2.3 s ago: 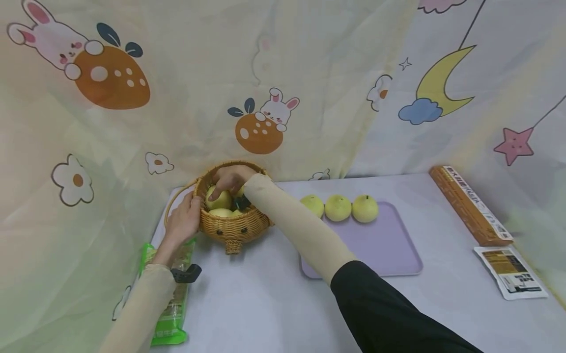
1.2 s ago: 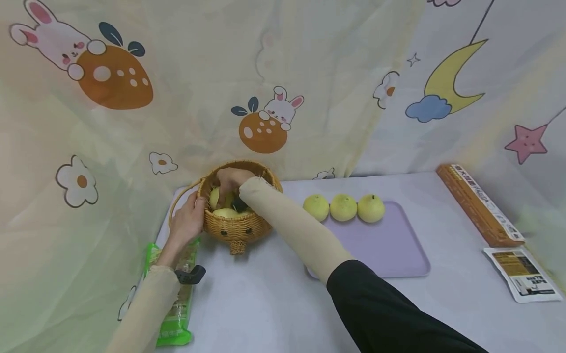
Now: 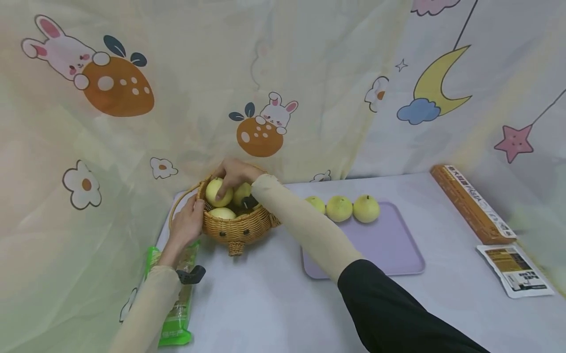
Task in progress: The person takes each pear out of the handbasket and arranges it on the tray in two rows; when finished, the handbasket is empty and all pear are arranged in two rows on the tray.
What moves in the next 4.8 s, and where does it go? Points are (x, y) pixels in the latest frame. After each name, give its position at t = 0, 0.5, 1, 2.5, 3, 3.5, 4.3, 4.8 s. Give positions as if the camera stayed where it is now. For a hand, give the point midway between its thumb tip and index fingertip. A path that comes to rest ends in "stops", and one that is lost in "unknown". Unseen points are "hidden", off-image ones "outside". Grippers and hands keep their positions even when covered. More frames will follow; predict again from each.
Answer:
yellow-green pear: (218, 192) (220, 189) (230, 182) (326, 166) (357, 167) (384, 177) (393, 202) (391, 206)
right hand: (213, 191) (214, 189) (226, 180) (326, 162) (357, 163) (385, 174) (394, 200) (392, 203)

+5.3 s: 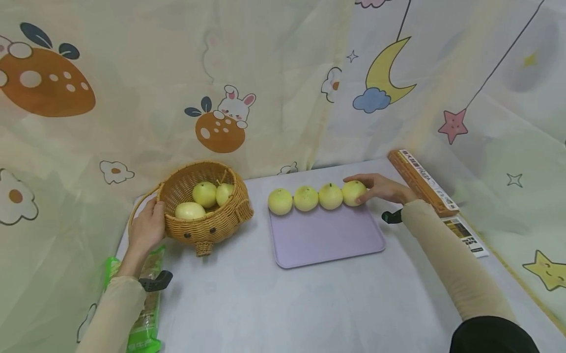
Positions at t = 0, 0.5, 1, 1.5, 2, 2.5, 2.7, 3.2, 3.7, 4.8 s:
right hand: (353, 192) (351, 182) (301, 148) (232, 154) (200, 165) (185, 186) (187, 188) (193, 194) (197, 194) (196, 198)

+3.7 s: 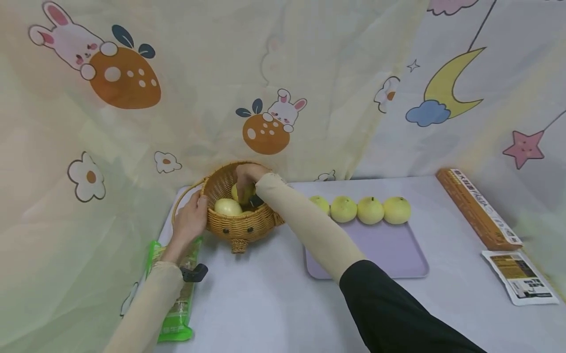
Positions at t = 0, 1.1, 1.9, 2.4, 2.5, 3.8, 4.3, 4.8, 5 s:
yellow-green pear: (242, 193) (237, 193) (235, 177) (256, 170) (261, 170) (335, 189) (336, 211) (333, 228) (331, 233)
right hand: (237, 192) (236, 195) (234, 177) (255, 171) (260, 171) (334, 187) (338, 209) (334, 226) (331, 231)

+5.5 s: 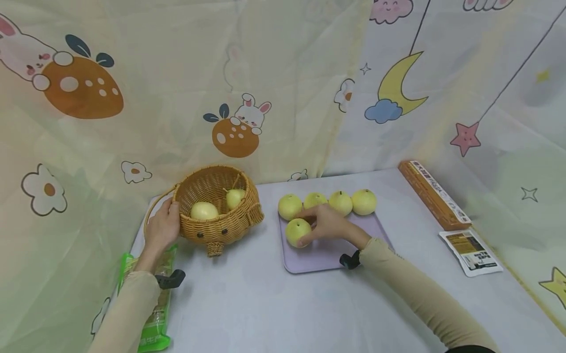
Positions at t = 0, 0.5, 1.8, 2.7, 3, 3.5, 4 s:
right hand: (297, 233) (297, 231) (284, 198) (210, 177) (216, 189) (216, 194) (215, 196)

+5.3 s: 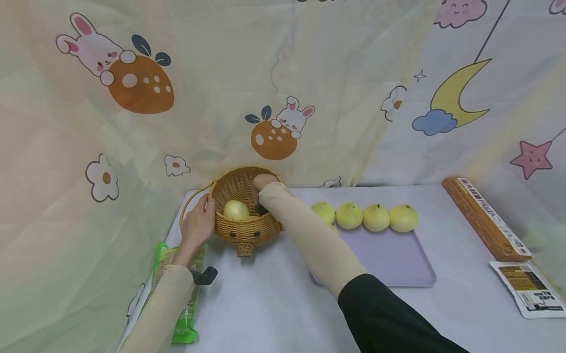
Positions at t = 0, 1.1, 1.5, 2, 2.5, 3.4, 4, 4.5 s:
yellow-green pear: hidden (264, 190) (293, 177) (316, 179) (333, 195) (355, 220) (360, 235) (359, 240)
right hand: (259, 202) (259, 189) (289, 179) (314, 181) (332, 196) (356, 219) (360, 233) (358, 239)

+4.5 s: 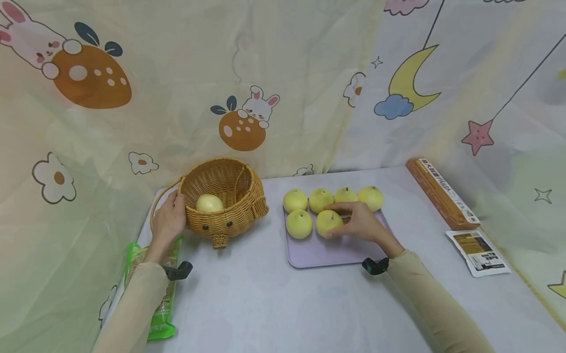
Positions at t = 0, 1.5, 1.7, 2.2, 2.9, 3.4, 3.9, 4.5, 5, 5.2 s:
pale yellow pear: (210, 204) (210, 204) (210, 204) (210, 204) (210, 204) (210, 204) (210, 204) (211, 206) (201, 198) (203, 190)
right hand: (328, 223) (332, 206) (312, 191) (242, 161) (200, 168) (204, 179) (203, 189) (202, 203) (197, 202) (194, 193)

